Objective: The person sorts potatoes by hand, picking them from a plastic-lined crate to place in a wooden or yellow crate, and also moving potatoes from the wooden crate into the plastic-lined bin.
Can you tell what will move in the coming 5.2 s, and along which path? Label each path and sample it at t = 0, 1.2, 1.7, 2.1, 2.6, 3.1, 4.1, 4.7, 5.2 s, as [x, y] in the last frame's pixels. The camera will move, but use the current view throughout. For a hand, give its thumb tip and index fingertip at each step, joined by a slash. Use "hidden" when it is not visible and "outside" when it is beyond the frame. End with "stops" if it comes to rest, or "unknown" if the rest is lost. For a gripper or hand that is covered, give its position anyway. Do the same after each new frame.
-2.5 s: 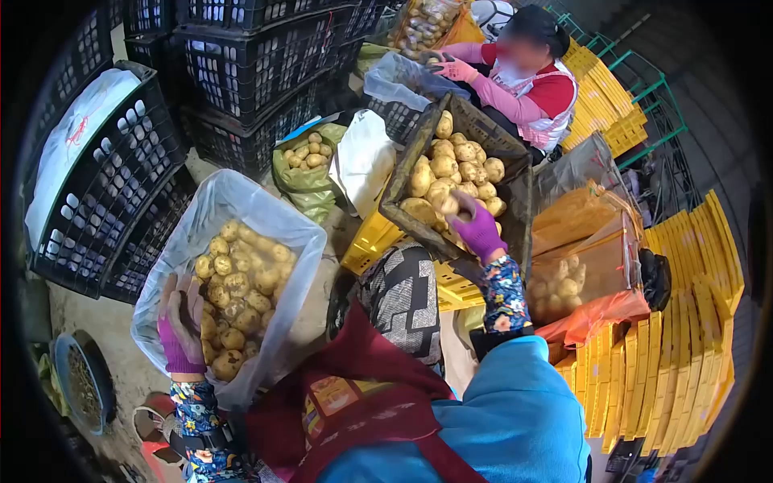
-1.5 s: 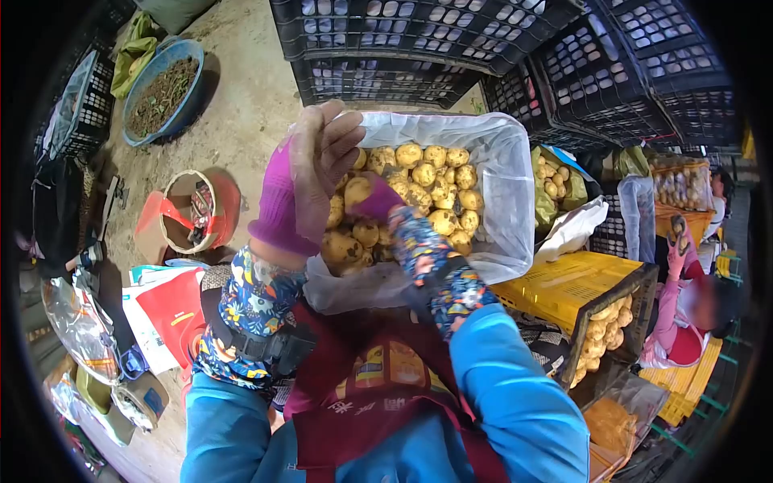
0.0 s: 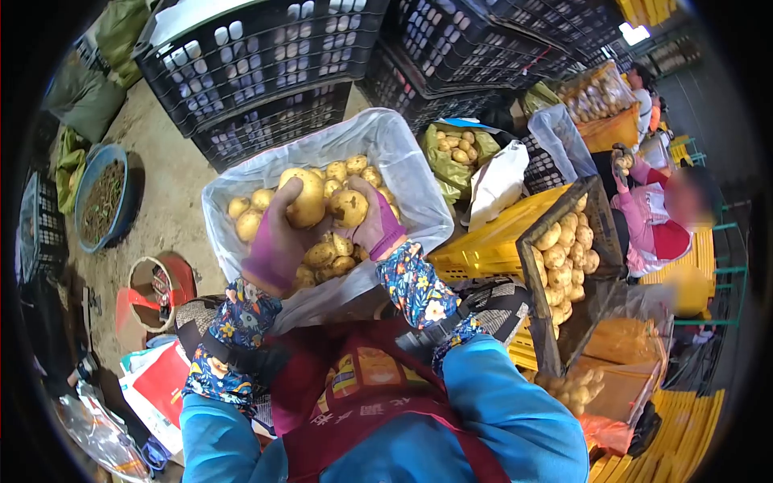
large oval yellow potato: [302, 197] [293, 190] [306, 196] [347, 206] [605, 314] [574, 317] hidden hidden hidden
round dirt-spotted potato: [348, 208] [416, 218] hidden hidden hidden hidden hidden hidden hidden
round tan potato: hidden hidden hidden hidden hidden hidden hidden [316, 222] [280, 217]
left hand: [325, 212]/[306, 187] [294, 179]/[294, 172] [296, 183]/[310, 180] [319, 199]/[331, 193] [290, 187]/[305, 182] [290, 187]/[302, 178] [288, 184]/[298, 177] [245, 184]/[252, 171] [185, 180]/[220, 166]
right hand: [340, 207]/[343, 184] [414, 221]/[415, 196] [540, 242]/[547, 235] [335, 230]/[347, 181] [601, 310]/[617, 302] [565, 324]/[580, 310] [571, 316]/[576, 308] [596, 283]/[597, 281] [299, 230]/[287, 212]

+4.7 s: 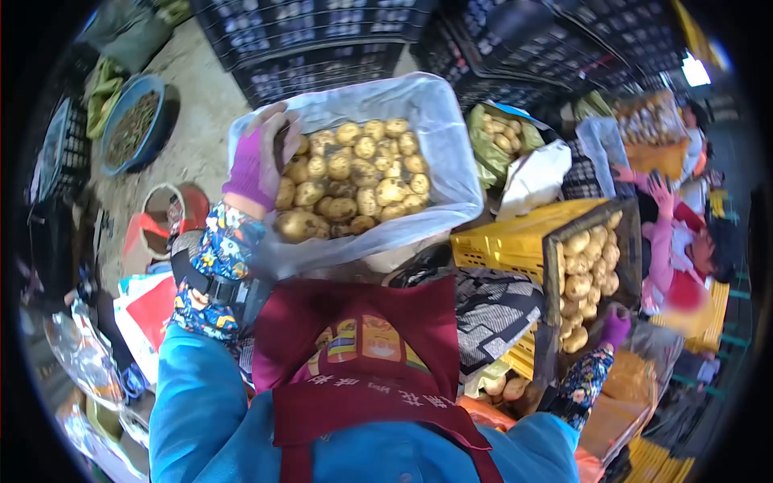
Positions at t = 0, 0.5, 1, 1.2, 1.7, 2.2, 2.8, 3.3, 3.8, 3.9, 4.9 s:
round tan potato: [339, 168] [305, 160] [300, 121] [279, 111] [284, 101] [329, 147] [288, 96] [317, 131] [306, 146] [308, 151] hidden
large golden potato: hidden hidden hidden hidden [367, 148] [362, 134] [299, 84] [330, 106] [321, 110] [323, 113] hidden
yellow potato with dark patch: hidden hidden hidden hidden hidden hidden [383, 152] [381, 113] [362, 138] [364, 139] [338, 133]
left hand: [274, 115]/[284, 106] [213, 102]/[252, 95] [261, 116]/[266, 115] [309, 128]/[303, 115] [283, 100]/[302, 107] [340, 129]/[353, 123] [285, 89]/[303, 90] [332, 130]/[326, 107] [308, 113]/[328, 107] [314, 123]/[327, 107] [318, 138]/[324, 108]
right hand: [611, 305]/[613, 304] [324, 178]/[315, 158] [304, 146]/[316, 115] [320, 148]/[328, 111] [353, 153]/[368, 131] [364, 138]/[373, 112] [379, 166]/[375, 152] [384, 129]/[386, 91] [363, 148]/[376, 108] [353, 153]/[371, 106] [365, 134]/[358, 118]

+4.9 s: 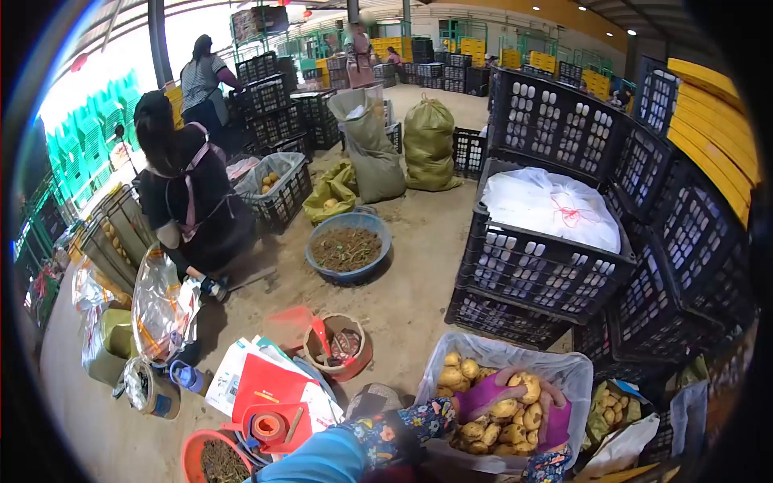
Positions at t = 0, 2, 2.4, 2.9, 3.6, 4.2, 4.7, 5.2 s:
round tan potato: hidden [520, 421] [531, 415] [539, 448] hidden hidden hidden hidden
large speckled golden potato: hidden hidden hidden hidden hidden [490, 399] [527, 391] [531, 386]
left hand: [523, 390]/[528, 370] [531, 427]/[545, 408] [527, 411]/[540, 391] [543, 416]/[551, 413] [512, 357]/[516, 356] [490, 333]/[500, 332] [532, 389]/[529, 386] [530, 379]/[531, 373]

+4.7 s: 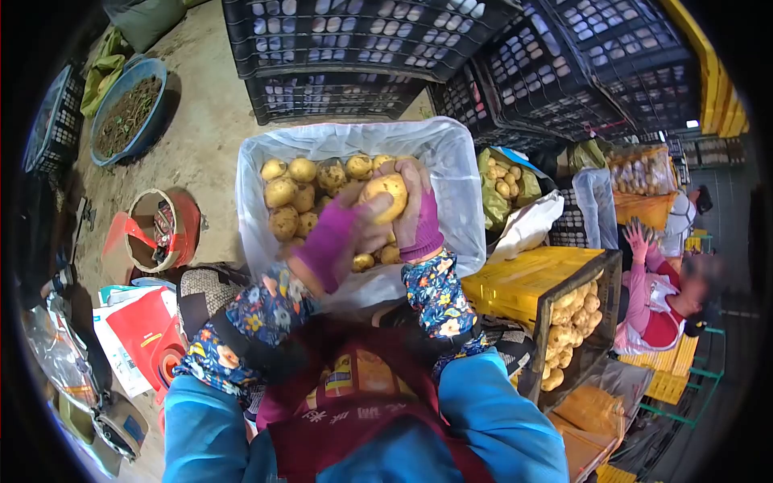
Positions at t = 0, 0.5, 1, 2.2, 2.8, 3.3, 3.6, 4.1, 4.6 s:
large speckled golden potato: [383, 198] [384, 192] [376, 211] [368, 251] [368, 255] [340, 219] [327, 200] [352, 195] [466, 251]
pale spotted potato: hidden hidden hidden [402, 200] [407, 206] [431, 233] [645, 388] hidden hidden
left hand: [387, 198]/[383, 186] [376, 182]/[377, 168] [357, 183]/[370, 176] [376, 225]/[378, 197] [402, 231]/[410, 189] [411, 239]/[424, 206] [365, 228]/[371, 200] [376, 239]/[410, 200] [437, 254]/[439, 208]
right hand: [404, 176]/[400, 155] [371, 205]/[385, 163] [375, 216]/[391, 178] [388, 215]/[401, 173] [410, 202]/[420, 179] [443, 227]/[430, 205] [644, 384]/[657, 379] [628, 342]/[631, 339] [513, 329]/[530, 283]

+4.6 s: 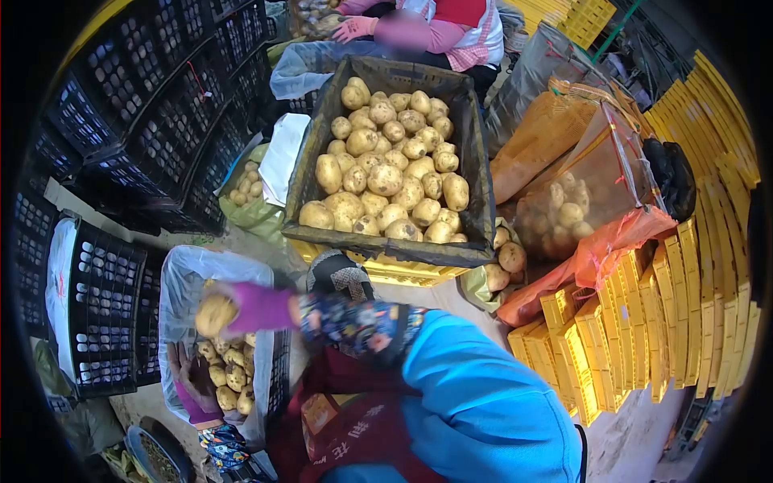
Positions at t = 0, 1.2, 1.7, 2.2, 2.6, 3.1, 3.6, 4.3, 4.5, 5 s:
large speckled golden potato: [216, 314] [317, 223] [343, 210] stops
oval pale potato: [455, 191] [450, 187] [469, 194] [423, 211] [432, 177] [376, 200] [374, 200] [384, 180] stops
left hand: [185, 362]/[170, 343] [322, 230]/[306, 199] [425, 219]/[410, 203] [309, 192]/[306, 176] [157, 318]/[158, 304] [162, 367]/[162, 358] [174, 379]/[174, 373] [183, 385]/[184, 381] [182, 398]/[181, 394] [143, 396]/[143, 386]
right hand: [226, 337]/[206, 298] [410, 210]/[409, 188] [471, 198]/[472, 176] [434, 211]/[424, 186] [424, 182]/[418, 162] [385, 209]/[371, 185] [371, 215]/[348, 197] [443, 128]/[445, 95] [429, 120]/[429, 102] [211, 237]/[191, 222]

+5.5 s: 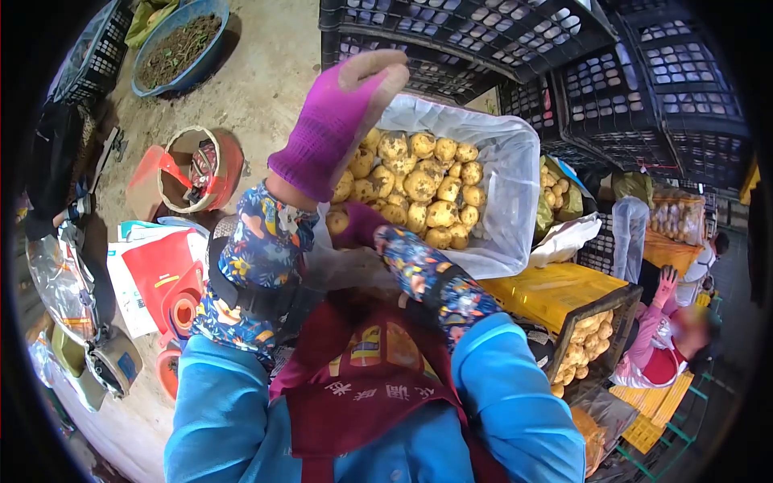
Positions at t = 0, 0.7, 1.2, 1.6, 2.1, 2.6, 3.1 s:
long yellow potato: [342, 222] [509, 221] [504, 207] [503, 246] [553, 383] hidden hidden
left hand: [398, 73]/[399, 62] [488, 192]/[489, 191] [517, 213]/[510, 182] [495, 213]/[490, 197] [469, 170]/[462, 154] [390, 108]/[406, 100] [313, 55]/[336, 53]
right hand: [331, 242]/[338, 216] [496, 243]/[526, 205] [510, 218]/[524, 188] [471, 260]/[520, 216] [560, 381]/[558, 390] [604, 341]/[603, 346] [385, 209]/[395, 190]

